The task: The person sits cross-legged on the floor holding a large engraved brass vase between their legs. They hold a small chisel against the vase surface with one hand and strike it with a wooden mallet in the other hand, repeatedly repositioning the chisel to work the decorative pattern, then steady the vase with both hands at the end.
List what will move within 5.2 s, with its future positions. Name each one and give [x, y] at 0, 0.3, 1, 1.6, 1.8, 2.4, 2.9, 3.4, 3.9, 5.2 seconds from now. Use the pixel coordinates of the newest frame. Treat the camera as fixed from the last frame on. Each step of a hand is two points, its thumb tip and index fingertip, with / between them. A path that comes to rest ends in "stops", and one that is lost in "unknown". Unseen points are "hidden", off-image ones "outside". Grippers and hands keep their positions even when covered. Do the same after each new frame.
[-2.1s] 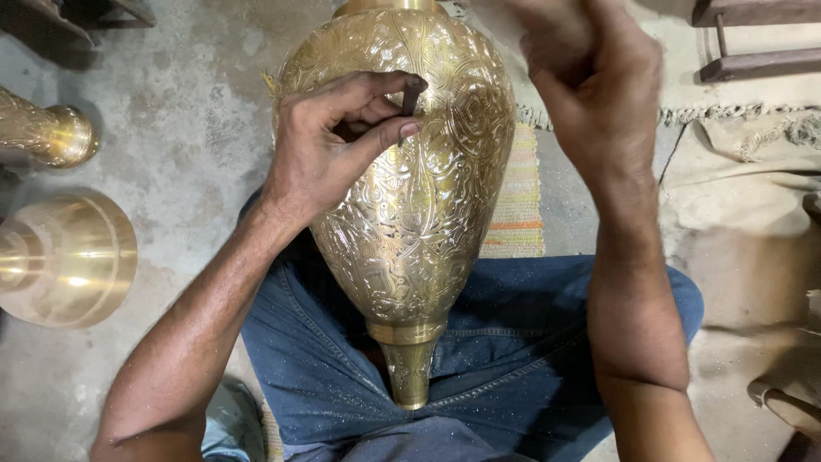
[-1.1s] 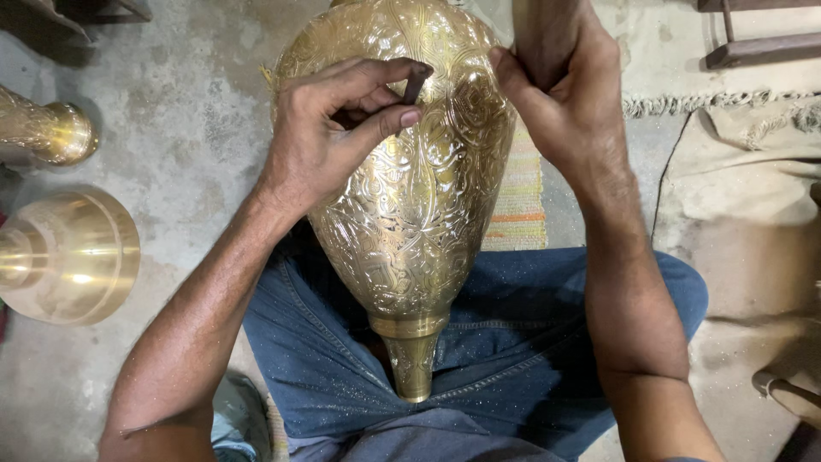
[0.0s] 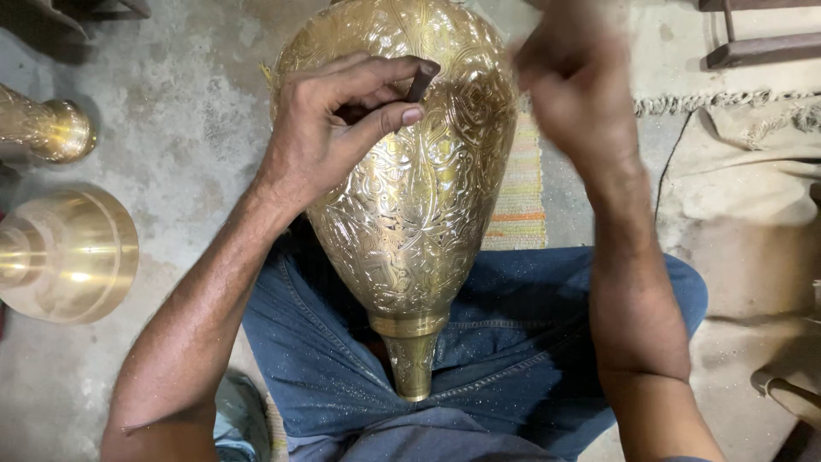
small dark metal chisel: [419, 83] [419, 83] [422, 79] [420, 80] [420, 79] [419, 80] [405, 91] [410, 79] [410, 82] [308, 61]
wooden block mallet: [564, 36] [597, 55] [671, 28] [597, 35] [627, 31] [608, 59] [608, 29] [587, 35] [520, 29] [494, 54]
left hand: [413, 118]/[413, 71] [414, 115]/[414, 69] [418, 115]/[418, 70] [413, 116]/[415, 69] [412, 115]/[415, 70] [414, 115]/[414, 66] [399, 116]/[400, 70] [407, 112]/[406, 68] [405, 113]/[404, 72] [333, 84]/[316, 52]
right hand: [537, 63]/[529, 30] [577, 5]/[589, 15] [608, 9]/outside [579, 58]/[555, 51] [586, 14]/[591, 30] outside [563, 28]/[587, 28] [560, 47]/[556, 48] [523, 50]/[541, 13] [517, 67]/[537, 33]

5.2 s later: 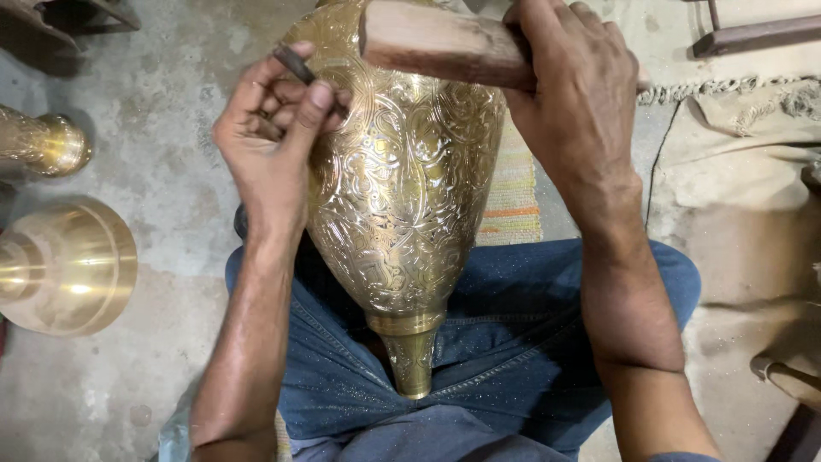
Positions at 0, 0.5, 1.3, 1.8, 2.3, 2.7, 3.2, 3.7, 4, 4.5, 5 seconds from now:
small dark metal chisel: [296, 65] [390, 98] [400, 98] [403, 95] [405, 97] [404, 94] [409, 95] [409, 104] [413, 100] [365, 77] [396, 91]
wooden block mallet: [481, 51] [512, 46] [493, 61] [492, 42] [498, 74] [584, 37] [537, 45] [473, 70] [477, 45] [504, 34] [507, 42]
left hand: [322, 87]/[304, 56] [399, 125]/[384, 85] [405, 122]/[392, 83] [405, 122]/[393, 83] [408, 125]/[399, 91] [405, 123]/[393, 84] [410, 123]/[401, 82] [412, 123]/[396, 107] [413, 131]/[406, 92] [378, 101]/[366, 68] [399, 117]/[394, 79]
right hand: [505, 64]/[523, 29] [528, 48]/[532, 16] [517, 54]/[539, 52] [513, 61]/[522, 31] [536, 88]/[538, 74] [526, 47]/[553, 43] [512, 55]/[525, 65] [497, 85]/[514, 63] [510, 53]/[523, 11] [505, 63]/[526, 14] [523, 48]/[530, 19]

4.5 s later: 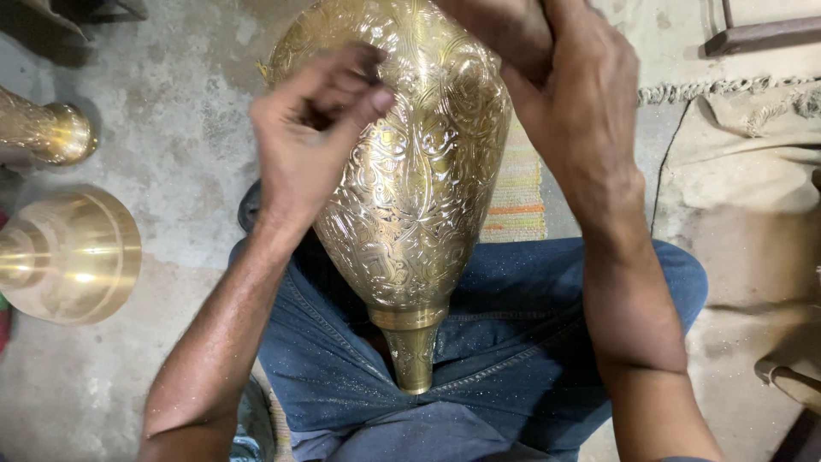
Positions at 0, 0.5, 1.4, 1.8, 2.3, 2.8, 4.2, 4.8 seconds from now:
small dark metal chisel: [372, 69] [403, 85] [405, 79] [406, 78] [408, 81] [405, 86] [407, 75] [410, 75]
wooden block mallet: [513, 28] [516, 36] [528, 33] [548, 29] [542, 25] [505, 50] [601, 27] [584, 28]
left hand: [385, 95]/[373, 60] [405, 111]/[401, 73] [404, 108]/[395, 72] [405, 107]/[396, 71] [410, 108]/[402, 73] [406, 105]/[399, 84] [406, 105]/[398, 67] [408, 104]/[406, 66]
right hand: [513, 58]/[535, 8] [532, 43]/[540, 14] [511, 49]/[511, 53] [526, 30]/[531, 35] [533, 29]/[556, 49] [544, 38]/[553, 37] [570, 14]/[582, 39] [530, 6]/[562, 45]

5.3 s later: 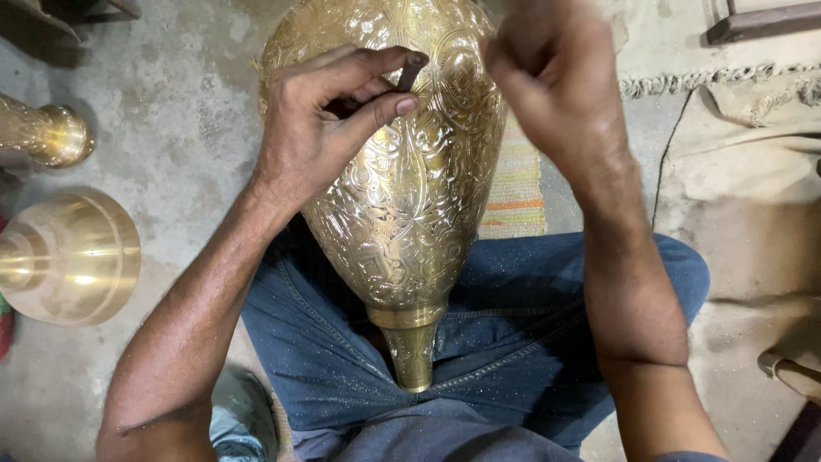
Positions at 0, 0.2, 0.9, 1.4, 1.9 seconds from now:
small dark metal chisel: [410, 73] [411, 74] [414, 84] [362, 66] [321, 111]
wooden block mallet: [532, 32] [513, 42] [470, 39] [487, 26] [439, 37]
left hand: [406, 105]/[401, 65] [405, 110]/[401, 77] [410, 115]/[409, 78] [371, 93]/[366, 76] [336, 113]/[301, 81]
right hand: [491, 46]/[508, 49] [496, 51]/[513, 41] [511, 49]/[515, 12] [503, 46]/outside [414, 139]/[480, 20]

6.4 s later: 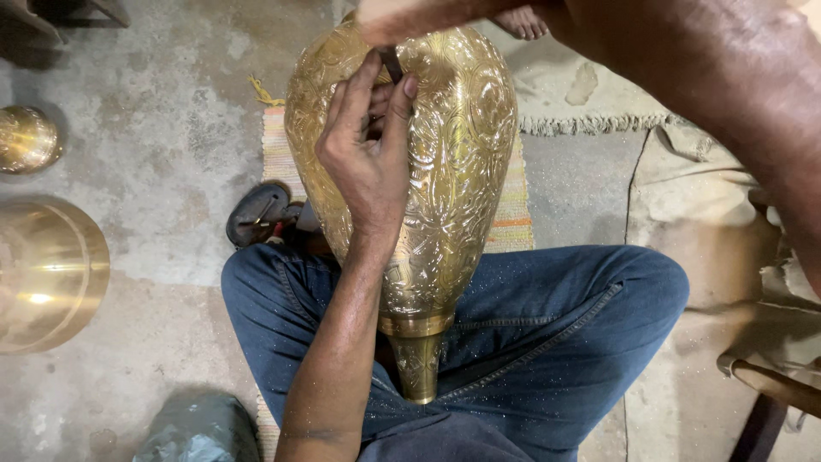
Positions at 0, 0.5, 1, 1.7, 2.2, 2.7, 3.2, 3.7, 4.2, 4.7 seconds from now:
small dark metal chisel: [391, 63] [392, 62] [393, 69] [379, 72] [388, 58] [397, 69] [407, 66] stops
wooden block mallet: hidden hidden [493, 16] [470, 13] [481, 21] [486, 42] [532, 21] [543, 20] [532, 25] [477, 50]
left hand: [406, 89]/[380, 58] [404, 89]/[382, 54] [403, 92]/[382, 60] [388, 98]/[370, 66] [391, 83]/[386, 47] [396, 100]/[395, 62] [406, 98]/[404, 53] [407, 100]/[407, 55] [407, 100]/[408, 60] [409, 99]/[417, 66]

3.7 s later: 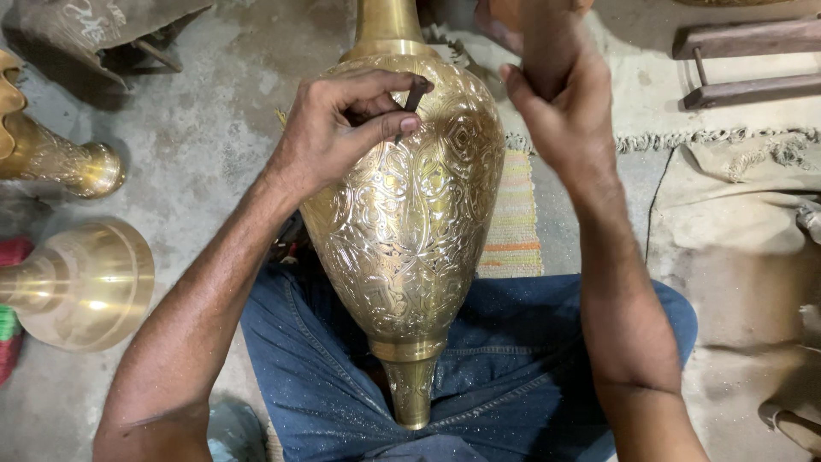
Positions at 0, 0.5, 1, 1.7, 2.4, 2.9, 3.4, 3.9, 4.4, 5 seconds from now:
small dark metal chisel: [414, 95] [417, 95] [413, 98] [407, 127] [407, 122] [409, 121] [413, 121] [415, 119] stops
wooden block mallet: [549, 45] [539, 50] [482, 77] [504, 84] [523, 69] [519, 72] [512, 72] [509, 73] [505, 80] [498, 64]
left hand: [412, 128]/[412, 87] [412, 129]/[414, 91] [412, 128]/[420, 97] [407, 150]/[399, 118] [408, 149]/[399, 114] [406, 148]/[397, 117] [409, 148]/[403, 119] [411, 147]/[407, 113] [412, 150]/[413, 113] [414, 151]/[414, 115]
right hand: [511, 70]/[533, 33] [504, 92]/[522, 60] [495, 97]/[508, 69] [520, 89]/[519, 41] [496, 96]/[516, 91] [483, 91]/[506, 41] [477, 100]/[494, 57] [480, 112]/[485, 98] [482, 105]/[483, 91] [497, 68]/[515, 33]

